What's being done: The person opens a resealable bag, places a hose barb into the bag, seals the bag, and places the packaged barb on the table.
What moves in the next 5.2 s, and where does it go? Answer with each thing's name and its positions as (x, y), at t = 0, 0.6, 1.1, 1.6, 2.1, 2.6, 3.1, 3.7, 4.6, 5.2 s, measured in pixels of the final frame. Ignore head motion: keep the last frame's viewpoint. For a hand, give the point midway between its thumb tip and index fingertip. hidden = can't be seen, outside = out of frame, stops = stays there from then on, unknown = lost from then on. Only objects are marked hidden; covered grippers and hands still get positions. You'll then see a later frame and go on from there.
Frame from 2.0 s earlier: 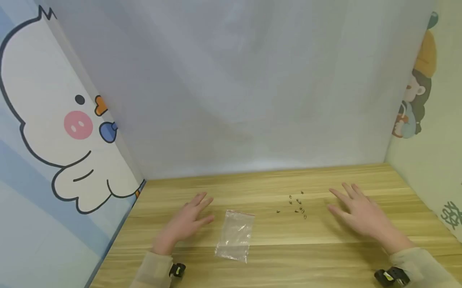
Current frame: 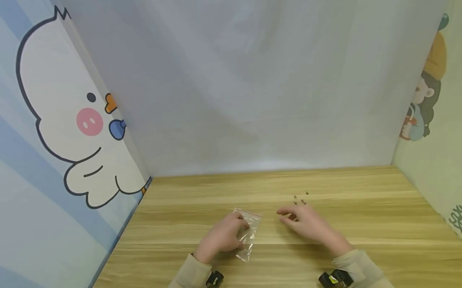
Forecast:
small clear resealable bag: (245, 234) (246, 234) (249, 234) (253, 233) (257, 233) stops
right hand: (273, 211) (270, 214) (269, 221) (269, 228) (268, 230) (267, 232) (263, 232) (264, 231) (265, 226) (264, 230)

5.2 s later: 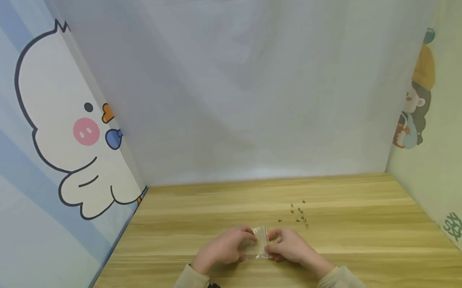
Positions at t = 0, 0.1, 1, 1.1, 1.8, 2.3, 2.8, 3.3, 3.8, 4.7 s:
left hand: (248, 243) (250, 240) (254, 237) stops

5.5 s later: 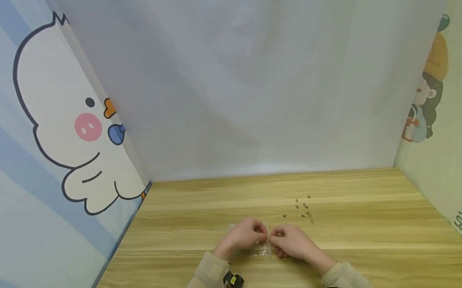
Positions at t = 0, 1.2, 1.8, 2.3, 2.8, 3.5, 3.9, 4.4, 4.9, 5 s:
right hand: (265, 236) (265, 237) (267, 237) (267, 237) (264, 235) (264, 230) (264, 226) (264, 226) (267, 242) (268, 244)

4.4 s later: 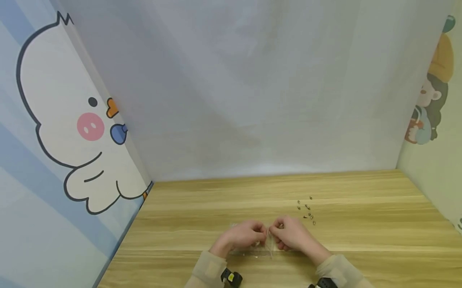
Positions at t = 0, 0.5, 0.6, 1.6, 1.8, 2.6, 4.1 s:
small clear resealable bag: (260, 248) (259, 247) (259, 247) (259, 247) (259, 247) (261, 245) (263, 239)
left hand: (261, 232) (261, 234) (261, 234) (262, 235) (259, 234) (254, 240) (259, 236)
right hand: (266, 227) (268, 243) (269, 245) (266, 238) (267, 238) (261, 234) (260, 238)

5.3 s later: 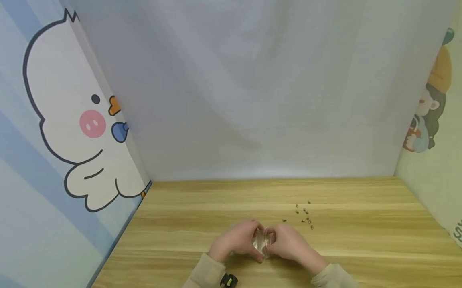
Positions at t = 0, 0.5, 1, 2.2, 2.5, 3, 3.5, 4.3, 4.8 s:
right hand: (261, 241) (255, 238) (256, 238) (266, 233) (279, 221) stops

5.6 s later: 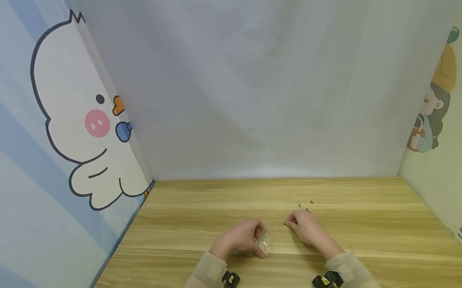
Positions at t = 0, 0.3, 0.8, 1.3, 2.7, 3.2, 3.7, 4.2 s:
small metal hose barb: (285, 224) (285, 224) (285, 229) (280, 233) (268, 238) (267, 239) hidden hidden
right hand: (281, 220) (281, 220) (280, 225) (276, 229) (263, 231) (263, 232) (263, 230) (277, 226)

